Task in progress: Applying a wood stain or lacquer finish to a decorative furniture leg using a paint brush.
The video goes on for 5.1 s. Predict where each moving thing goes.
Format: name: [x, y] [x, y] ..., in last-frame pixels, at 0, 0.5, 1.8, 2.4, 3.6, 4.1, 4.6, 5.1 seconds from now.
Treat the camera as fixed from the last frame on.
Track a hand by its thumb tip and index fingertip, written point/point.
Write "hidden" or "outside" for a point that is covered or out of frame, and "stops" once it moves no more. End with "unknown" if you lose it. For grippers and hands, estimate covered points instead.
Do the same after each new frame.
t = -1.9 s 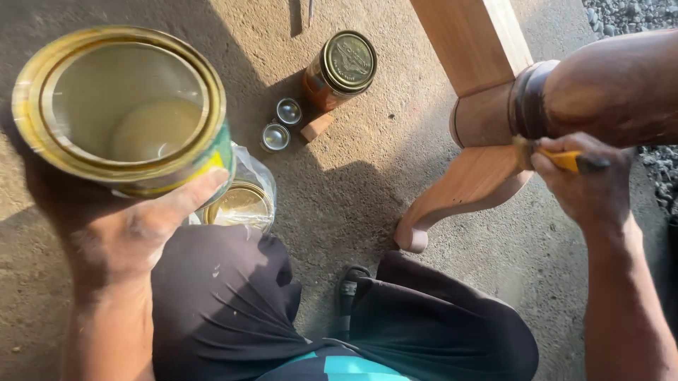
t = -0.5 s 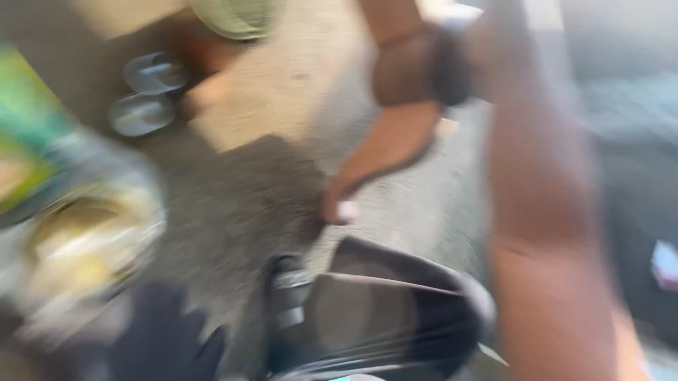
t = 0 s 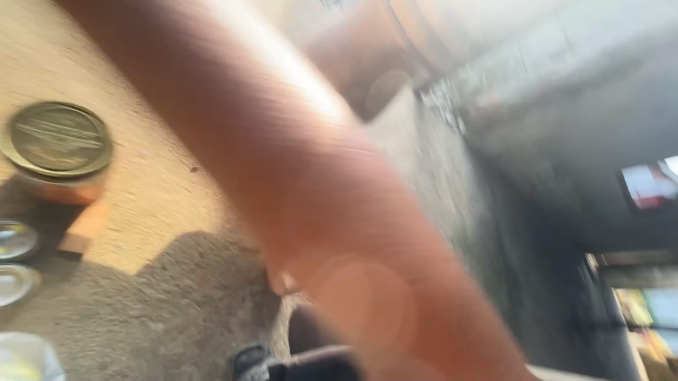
open green and yellow lacquer can: hidden outside outside [144, 363] [160, 335] [131, 319] [104, 341] [107, 342]
paint brush with yellow and black handle: hidden [291, 49] [258, 130] [214, 327] [289, 265] [281, 154] [270, 152] [244, 183]

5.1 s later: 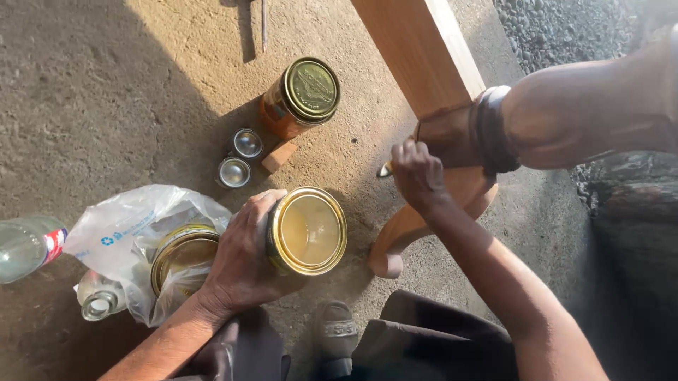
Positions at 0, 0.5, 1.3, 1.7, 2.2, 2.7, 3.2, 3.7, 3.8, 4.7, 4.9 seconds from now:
open green and yellow lacquer can: [302, 233] [311, 236] [309, 242] [307, 239] [311, 247] [307, 251] [302, 251] [289, 254] [290, 252] [310, 255] [310, 252]
paint brush with yellow and black handle: [394, 164] [436, 108] [386, 140] [382, 164] [436, 160] [462, 152] [418, 151] [407, 197] [389, 193] [405, 165] [466, 111]
left hand: [313, 270]/[281, 194] [318, 274]/[292, 195] [316, 279]/[294, 201] [314, 279]/[292, 199] [318, 284]/[296, 206] [318, 289]/[293, 210] [311, 288]/[282, 206] [306, 287]/[272, 209] [304, 287]/[273, 210] [315, 295]/[296, 214] [318, 294]/[296, 209]
right hand: [403, 155]/[407, 151] [434, 115]/[438, 103] [377, 144]/[380, 140] [378, 171]/[380, 168] [429, 158]/[437, 161] [438, 162]/[449, 155] [416, 161]/[424, 154] [406, 186]/[409, 188] [394, 184]/[397, 184] [404, 156]/[405, 155] [453, 108]/[459, 113]

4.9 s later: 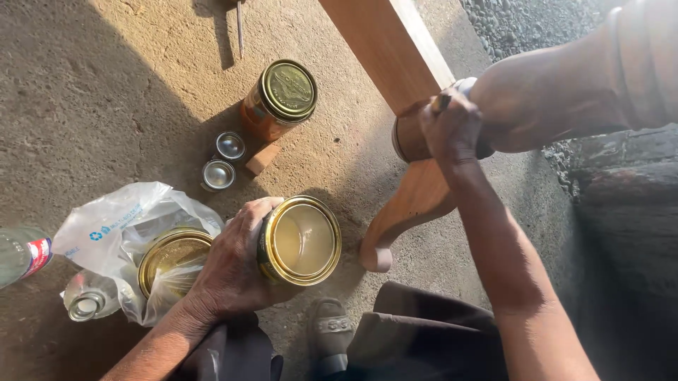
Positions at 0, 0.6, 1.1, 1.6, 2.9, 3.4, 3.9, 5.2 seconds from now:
open green and yellow lacquer can: [297, 241] [297, 238] [294, 241] [289, 240] [289, 242] [287, 240] [287, 239] [273, 238]
paint brush with yellow and black handle: [439, 105] [404, 103] [454, 76] [477, 99] [442, 123] [428, 156] [447, 128] [448, 136]
left hand: [306, 282]/[280, 200] [307, 279]/[286, 202] [306, 277]/[275, 197] [298, 280]/[267, 199] [301, 278]/[269, 201] [301, 277]/[270, 201] [299, 275]/[273, 199] [288, 283]/[250, 198]
right hand: [426, 103]/[432, 107] [417, 97]/[422, 100] [459, 76]/[465, 72] [464, 96]/[473, 99] [427, 131]/[439, 133] [423, 153]/[432, 153] [434, 119]/[444, 124] [435, 157]/[447, 152]

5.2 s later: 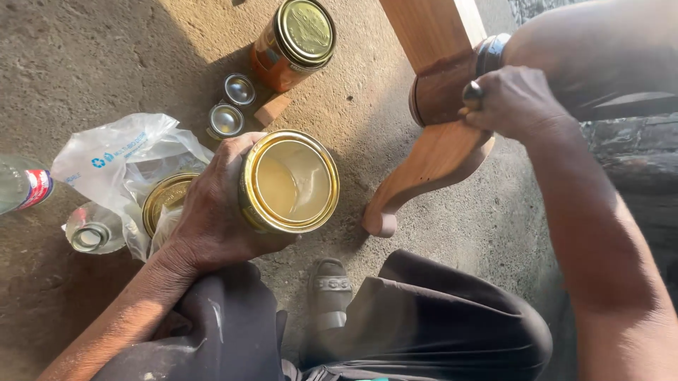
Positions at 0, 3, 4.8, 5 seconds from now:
open green and yellow lacquer can: [287, 183] hidden [371, 178] [422, 203]
paint brush with yellow and black handle: [474, 99] [471, 148] [534, 181] [577, 215]
right hand: [457, 121]/[470, 117] [471, 142]/[466, 146] [536, 181]/[529, 175] [577, 214]/[574, 203]

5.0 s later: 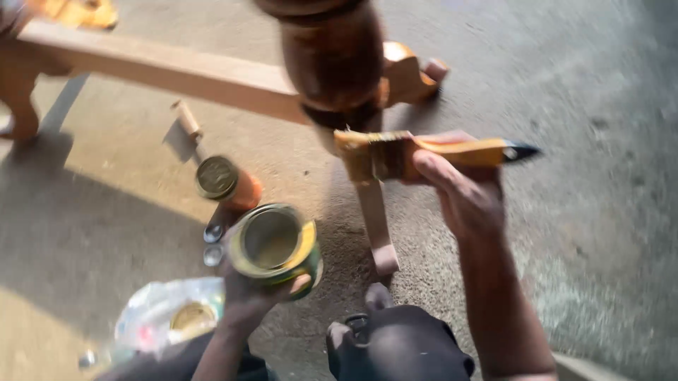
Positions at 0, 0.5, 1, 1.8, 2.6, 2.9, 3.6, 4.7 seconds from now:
open green and yellow lacquer can: [273, 249] [316, 250] [308, 240] [328, 240] [128, 247] [91, 264] [84, 282] [86, 284]
paint brush with yellow and black handle: [434, 155] [332, 234] [320, 236] [412, 209] [393, 187] [388, 249] [374, 171] [366, 130]
left hand: [303, 278]/[259, 225] [340, 276]/[288, 220] [333, 269]/[283, 214] [355, 268]/[301, 213] [185, 279]/[115, 234] [126, 299]/[101, 276] [91, 310]/[86, 294] [88, 309]/[78, 294]
right hand: [424, 157]/[423, 143] [325, 252]/[318, 236] [313, 255]/[308, 243] [395, 213]/[399, 210] [380, 188]/[368, 174] [386, 244]/[371, 231] [364, 180]/[357, 168] [359, 146]/[356, 130]

